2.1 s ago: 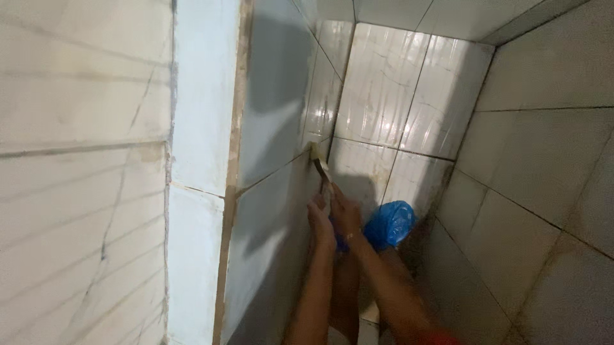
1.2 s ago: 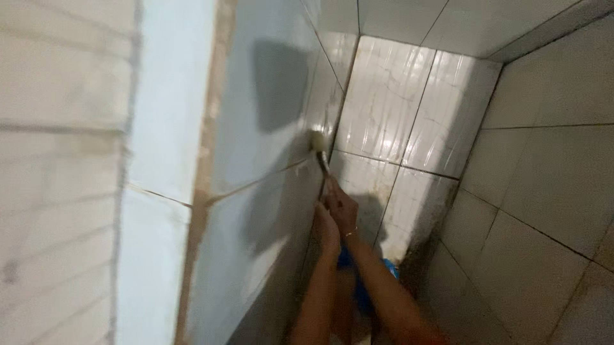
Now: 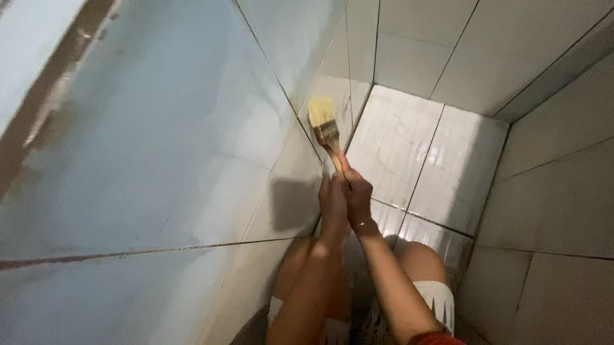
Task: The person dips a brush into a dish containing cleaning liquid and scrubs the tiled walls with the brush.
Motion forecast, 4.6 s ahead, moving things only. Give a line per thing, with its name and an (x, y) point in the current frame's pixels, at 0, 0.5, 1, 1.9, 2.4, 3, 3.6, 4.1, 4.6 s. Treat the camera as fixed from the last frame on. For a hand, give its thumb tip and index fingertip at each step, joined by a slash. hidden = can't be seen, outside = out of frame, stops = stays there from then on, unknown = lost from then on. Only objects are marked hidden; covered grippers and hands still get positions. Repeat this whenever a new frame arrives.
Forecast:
wide wooden paintbrush with yellow bristles: (328, 135) (339, 112) (343, 130) (347, 140) (346, 129) (346, 147) (347, 132) (338, 117) (345, 119)
left hand: (336, 175)/(338, 170) (332, 172)/(345, 170) (333, 171)/(345, 170) (337, 163)/(336, 159) (335, 164)/(336, 165) (332, 159)/(333, 155) (330, 161)/(331, 160) stops
right hand: (340, 175)/(344, 156) (346, 157)/(351, 137) (345, 163)/(351, 149) (352, 158)/(350, 155) (354, 165)/(356, 153) (351, 172)/(351, 158) (355, 168)/(356, 159) (343, 156)/(346, 142) (348, 150)/(351, 139)

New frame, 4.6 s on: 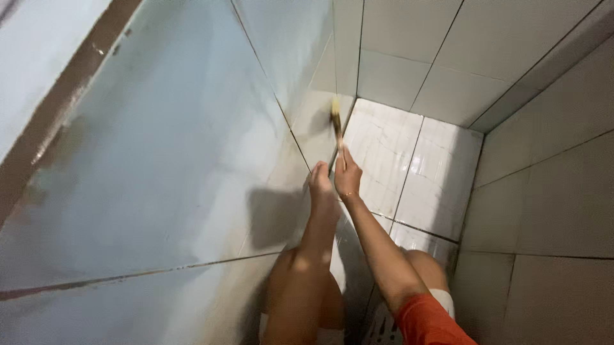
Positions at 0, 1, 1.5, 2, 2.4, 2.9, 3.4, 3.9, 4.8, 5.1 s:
wide wooden paintbrush with yellow bristles: (338, 126) (344, 138) (340, 117) (341, 122) (335, 131) (339, 131) (335, 146) (339, 143) (340, 133) (336, 146)
left hand: (321, 165)/(326, 161) (321, 164)/(319, 162) (321, 164)/(323, 159) (322, 164)/(321, 160) (321, 159)/(322, 155) (324, 162)/(325, 159) (316, 163)/(314, 163) (317, 166)/(316, 164) (319, 180)/(322, 175) (322, 179)/(324, 177)
right hand: (340, 155)/(343, 144) (348, 154)/(349, 154) (346, 148)/(348, 139) (346, 145)/(347, 139) (339, 159)/(342, 147) (340, 157)/(343, 149) (340, 163)/(337, 163) (342, 160)/(342, 158) (342, 159)/(344, 155) (337, 163)/(335, 162)

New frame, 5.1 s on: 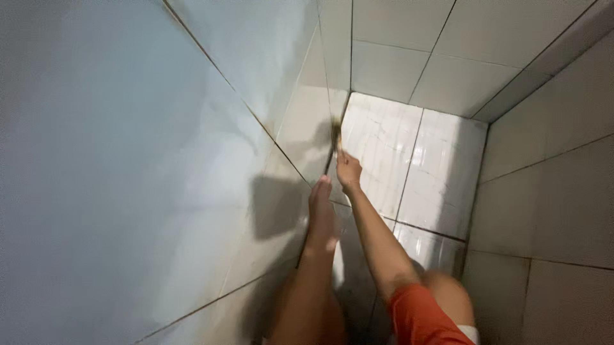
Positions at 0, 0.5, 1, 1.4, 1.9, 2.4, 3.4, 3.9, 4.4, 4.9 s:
wide wooden paintbrush with yellow bristles: (337, 136) (338, 125) (335, 151) (342, 134) (348, 178) (344, 180) (326, 193) (328, 199) (333, 168) (330, 163)
left hand: (324, 177)/(326, 173) (325, 178)/(324, 178) (326, 183)/(325, 177) (325, 177)/(325, 171) (321, 173)/(323, 174) (315, 174)/(319, 169) (315, 175)/(319, 171) (314, 172)/(314, 172) stops
right hand: (339, 155)/(337, 153) (342, 150)/(344, 147) (338, 160)/(337, 165) (348, 147)/(348, 146) (363, 185)/(363, 194) (360, 186)/(363, 192) (332, 225)/(335, 210) (338, 217)/(337, 214) (338, 191)/(337, 184) (337, 192)/(339, 183)

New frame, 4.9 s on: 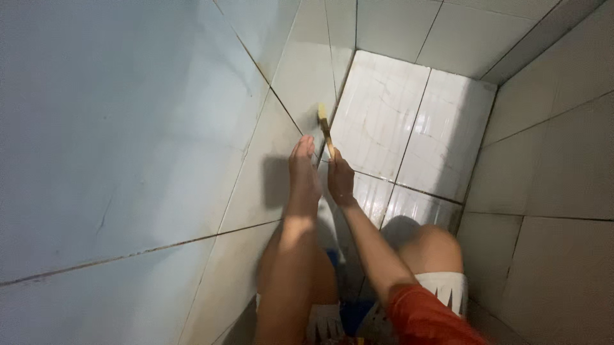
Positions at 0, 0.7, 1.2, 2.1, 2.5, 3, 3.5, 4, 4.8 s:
wide wooden paintbrush with yellow bristles: (325, 129) (325, 125) (326, 155) (325, 162) (324, 153) (319, 153) (321, 164) (319, 159) (329, 143)
left hand: (304, 139)/(308, 134) (307, 140)/(311, 134) (301, 137)/(306, 133) (309, 140)/(316, 141) (333, 176)/(325, 187) (325, 176)/(315, 182) (319, 178)/(313, 184) (317, 177)/(311, 185) (317, 183)/(312, 191)
right hand: (333, 160)/(335, 151) (337, 152)/(336, 144) (334, 167)/(333, 168) (331, 180)/(333, 175) (333, 176)/(337, 168) (329, 175)/(331, 166) (328, 179)/(329, 179) (325, 179)/(328, 170) (331, 152)/(330, 159)

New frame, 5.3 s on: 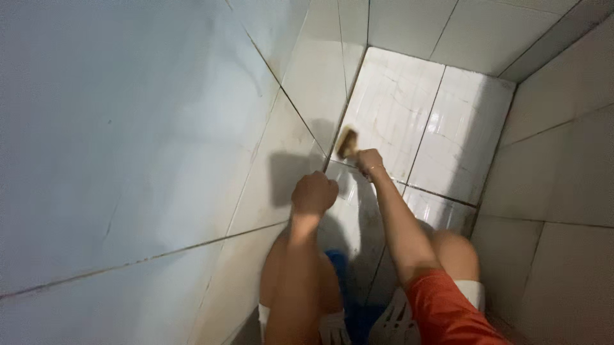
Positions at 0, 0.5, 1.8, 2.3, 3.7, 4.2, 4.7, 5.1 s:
wide wooden paintbrush with yellow bristles: (349, 145) (342, 119) (288, 92) (292, 84) (382, 19) (345, 6) (346, 77) (339, 41)
left hand: (330, 181)/(324, 187) (334, 178)/(330, 182) (342, 141)/(346, 143) (334, 143)/(344, 164) (341, 162)/(347, 175) (338, 165)/(344, 179) (341, 165)/(345, 180) (341, 162)/(345, 174)
right hand: (354, 160)/(356, 165) (347, 154)/(348, 143) (326, 164)/(324, 132) (321, 154)/(328, 124) (423, 78)/(412, 55) (419, 30)/(414, 6) (399, 99)/(392, 81) (355, 93)/(355, 80)

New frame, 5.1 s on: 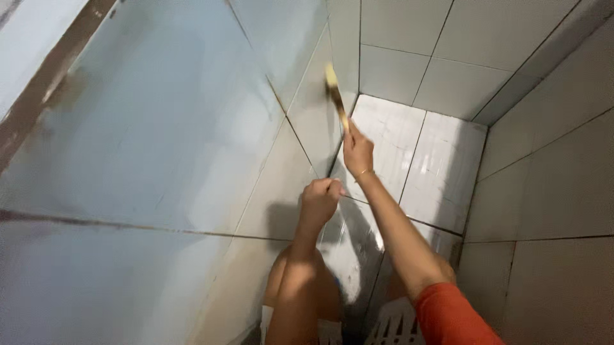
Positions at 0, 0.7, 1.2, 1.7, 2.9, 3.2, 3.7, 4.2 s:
wide wooden paintbrush with yellow bristles: (336, 96) (342, 103) (328, 166) (349, 226) (360, 176) (370, 131) (348, 133) (338, 134)
left hand: (338, 182)/(341, 193) (320, 150)/(338, 159) (309, 149)/(330, 159) (313, 138)/(334, 149) (354, 172)/(366, 178) (342, 175)/(357, 181) (338, 172)/(352, 176) (330, 156)/(344, 163)
right hand: (348, 133)/(348, 124) (355, 132)/(354, 122) (340, 180)/(340, 181) (360, 219)/(364, 223) (374, 172)/(377, 174) (388, 139)/(389, 146) (356, 155)/(358, 150) (349, 155)/(353, 146)

